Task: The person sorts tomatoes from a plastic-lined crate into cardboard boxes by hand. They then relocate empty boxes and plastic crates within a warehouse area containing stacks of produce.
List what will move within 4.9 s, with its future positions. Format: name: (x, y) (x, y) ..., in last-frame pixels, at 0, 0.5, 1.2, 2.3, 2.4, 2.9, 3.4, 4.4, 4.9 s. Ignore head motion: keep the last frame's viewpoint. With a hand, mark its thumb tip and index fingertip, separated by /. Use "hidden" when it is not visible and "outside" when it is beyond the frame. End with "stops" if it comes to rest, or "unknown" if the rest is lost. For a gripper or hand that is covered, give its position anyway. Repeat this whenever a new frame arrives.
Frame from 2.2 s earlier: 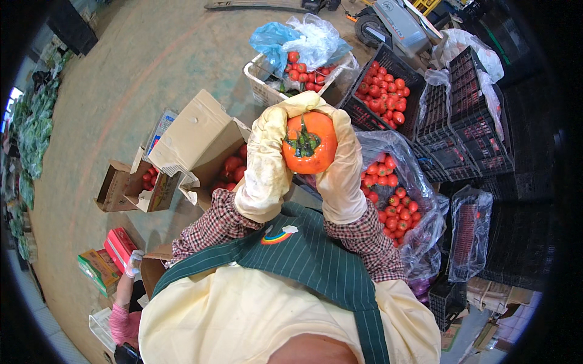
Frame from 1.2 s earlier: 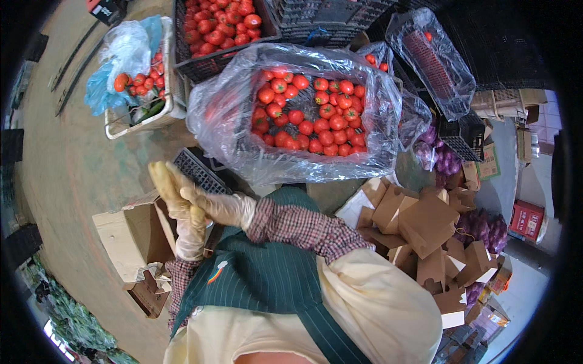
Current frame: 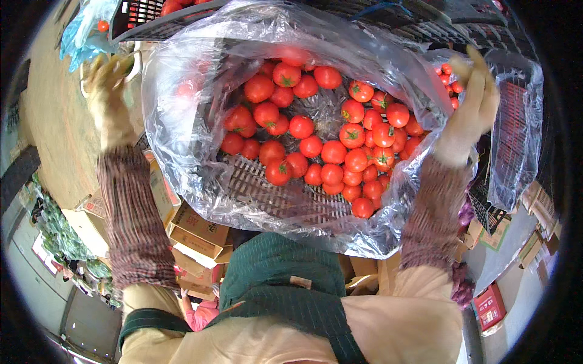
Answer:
red tomato: hidden (293, 71) (253, 155) (232, 231) (230, 229) (216, 232) (227, 227) (177, 293) (134, 287)
red tomato: hidden hidden hidden (250, 197) (244, 193) (225, 183) (234, 184) (137, 256) (119, 271)
red tomato: hidden hidden hidden (283, 71) (286, 72) (307, 162) (274, 205) (193, 310) (124, 275)
red tomato: hidden hidden hidden hidden hidden hidden hidden (167, 276) (104, 260)
left hand: (108, 72)/(107, 60) (233, 202)/(225, 167) (222, 173)/(243, 148) (223, 204)/(259, 170) (213, 195)/(256, 170) (201, 204)/(235, 146) (221, 206)/(244, 150) (165, 294)/(161, 230) (114, 278)/(113, 259)
right hand: (452, 67)/(442, 55) (286, 71)/(306, 68) (271, 123)/(268, 122) (279, 78)/(284, 52) (282, 70)/(287, 58) (314, 134)/(288, 131) (326, 96)/(345, 80) (188, 303)/(134, 249) (103, 267)/(110, 256)

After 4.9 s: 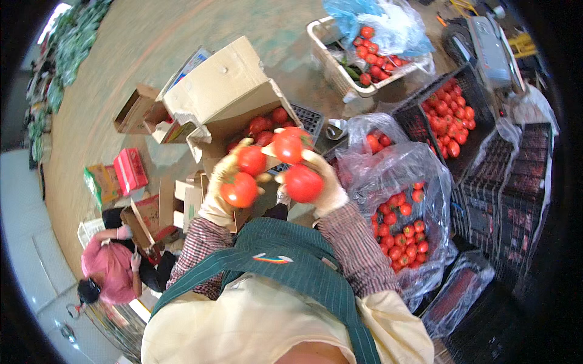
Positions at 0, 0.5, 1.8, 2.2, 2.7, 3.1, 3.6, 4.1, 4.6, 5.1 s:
red tomato: hidden hidden (396, 214) (379, 233) (389, 235) (391, 233) (386, 241) (387, 234) (395, 226) (394, 244)
red tomato: hidden hidden (413, 199) (392, 195) (418, 213) (405, 227) (399, 229) (400, 221) (407, 228) (413, 235)
red tomato: hidden hidden (423, 186) (423, 186) (423, 186) (423, 186) (423, 186) (417, 201) (412, 218) (404, 234)
left hand: (238, 157)/(252, 145) (221, 135)/(224, 129) (391, 219)/(393, 202) (381, 226)/(381, 229) (402, 225)/(394, 214) (408, 223)/(402, 219) (399, 227)/(394, 226) (398, 225)/(392, 211) (407, 212)/(401, 218) (401, 229)/(399, 237)
right hand: (310, 155)/(285, 148) (289, 192)/(275, 184) (406, 208)/(393, 201) (394, 204)/(399, 193) (432, 211)/(411, 200) (419, 203)/(413, 207) (421, 190)/(421, 188) (422, 204)/(420, 199) (412, 224)/(415, 208) (421, 198)/(421, 191)

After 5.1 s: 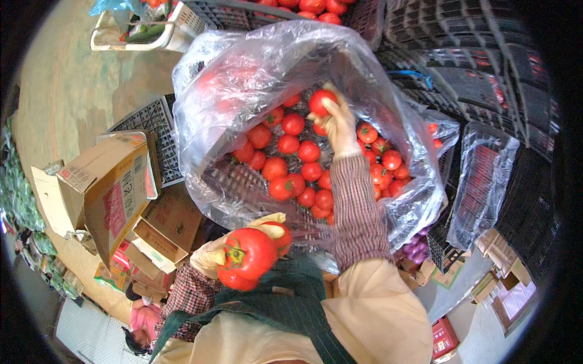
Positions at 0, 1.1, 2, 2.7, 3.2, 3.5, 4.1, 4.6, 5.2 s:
red tomato: (237, 277) (92, 238) hidden hidden hidden hidden hidden hidden hidden
red tomato: (278, 238) (77, 219) hidden hidden hidden hidden hidden hidden hidden
red tomato: (249, 252) (95, 214) hidden hidden hidden hidden hidden hidden hidden
red tomato: (322, 102) (324, 125) stops
red tomato: hidden hidden hidden (222, 254) (207, 268) (210, 259) (226, 255) (90, 138) (200, 249)
red tomato: hidden hidden (275, 168) (275, 168) (292, 183) (291, 199) (254, 210) (89, 66) (152, 31)
red tomato: hidden hidden hidden hidden hidden hidden hidden (290, 190) (301, 194)
left hand: (230, 250)/(278, 228) (77, 234)/(85, 219) (183, 181)/(190, 161) (226, 260)/(237, 240) (206, 257)/(229, 248) (216, 255)/(236, 205) (225, 236)/(251, 191) (75, 114)/(108, 94) (203, 227)/(227, 198)
right hand: (330, 102)/(328, 86) (87, 238)/(88, 233) (271, 179)/(289, 171) (296, 180)/(295, 171) (302, 188)/(290, 159) (321, 189)/(261, 190) (251, 226)/(255, 226) (326, 201)/(316, 196) (297, 200)/(298, 171)

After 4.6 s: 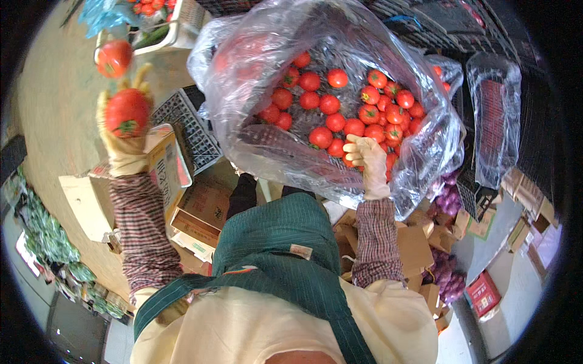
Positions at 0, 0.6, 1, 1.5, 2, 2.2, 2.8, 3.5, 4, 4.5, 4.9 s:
red tomato: (128, 113) (248, 192) (286, 184) (266, 205) (260, 214) (264, 214) (236, 221) (225, 241) (168, 282) (156, 289) (140, 242)
red tomato: (115, 58) (168, 22) (168, 22) hidden hidden hidden hidden hidden hidden hidden hidden
red tomato: (320, 137) (331, 139) (316, 143) (280, 163) (261, 166) (258, 162) (242, 181) (227, 203) (137, 271) (119, 292) (118, 251)
red tomato: hidden hidden hidden hidden hidden hidden hidden (306, 138) (219, 211) (131, 264) (154, 262)
left hand: (111, 93)/(140, 74) (250, 165)/(265, 145) (306, 169)/(305, 119) (277, 187)/(280, 138) (272, 195)/(265, 147) (280, 189)/(265, 141) (236, 207)/(261, 157) (204, 206)/(245, 175) (123, 255)/(154, 203) (116, 276)/(125, 245) (119, 243)/(121, 227)
right hand: (355, 139)/(345, 139) (328, 149)/(323, 124) (338, 127)/(311, 146) (273, 178)/(297, 148) (279, 154)/(265, 138) (274, 166)/(262, 135) (302, 122)/(293, 115) (316, 131)/(291, 124) (230, 176)/(174, 175) (125, 273)/(114, 237) (129, 246)/(141, 251)

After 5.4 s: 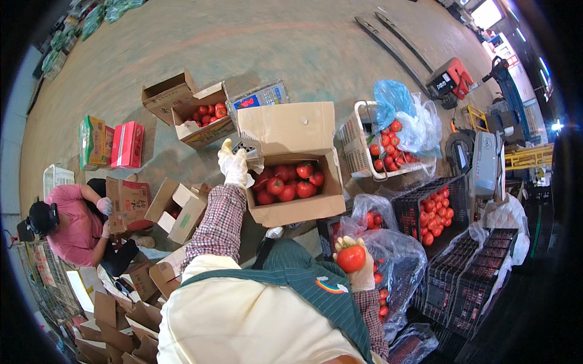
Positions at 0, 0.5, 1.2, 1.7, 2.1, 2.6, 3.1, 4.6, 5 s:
red tomato: (351, 258) (310, 218) hidden hidden hidden hidden hidden hidden hidden
red tomato: hidden hidden hidden (349, 251) (373, 281) (369, 279) (371, 284) (388, 302) (383, 296)
left hand: (242, 152)/(228, 141) (315, 217)/(319, 197) (354, 239)/(354, 237) (366, 243)/(372, 233) (368, 270)/(376, 264) (371, 284)/(372, 273) (381, 279)/(370, 278) (394, 304)/(393, 294) (390, 291)/(386, 293)
right hand: (364, 241)/(345, 239) (344, 226)/(332, 213) (378, 298)/(374, 294) (344, 257)/(355, 250) (380, 287)/(373, 270) (368, 288)/(353, 289) (349, 310)/(362, 310) (384, 307)/(388, 298) (386, 311)/(387, 304)

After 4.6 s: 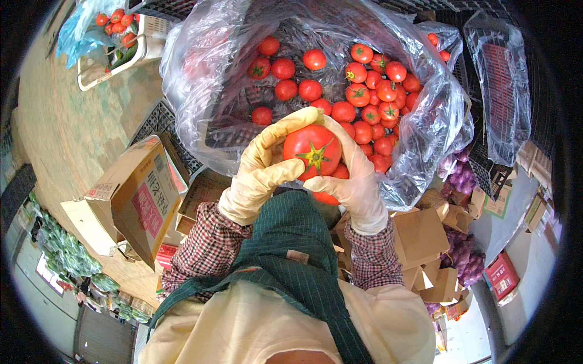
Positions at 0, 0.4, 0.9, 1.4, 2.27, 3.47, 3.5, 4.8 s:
red tomato: (312, 152) (277, 170) (284, 198) (271, 190) (280, 222) (163, 314) (161, 312) hidden
red tomato: (330, 185) (337, 178) (307, 175) (291, 164) (309, 213) (153, 258) (148, 257) (129, 197)
left hand: (306, 170)/(308, 111) (270, 147)/(299, 124) (286, 180)/(317, 145) (275, 165)/(301, 139) (289, 236)/(329, 199) (139, 319)/(141, 270) (136, 316)/(135, 270) (121, 234)/(120, 219)
right hand: (307, 185)/(324, 118) (348, 152)/(340, 127) (385, 119)/(385, 121) (366, 139)/(359, 118) (362, 152)/(361, 154) (134, 322)/(116, 290) (129, 317)/(117, 293) (139, 277)/(149, 253)

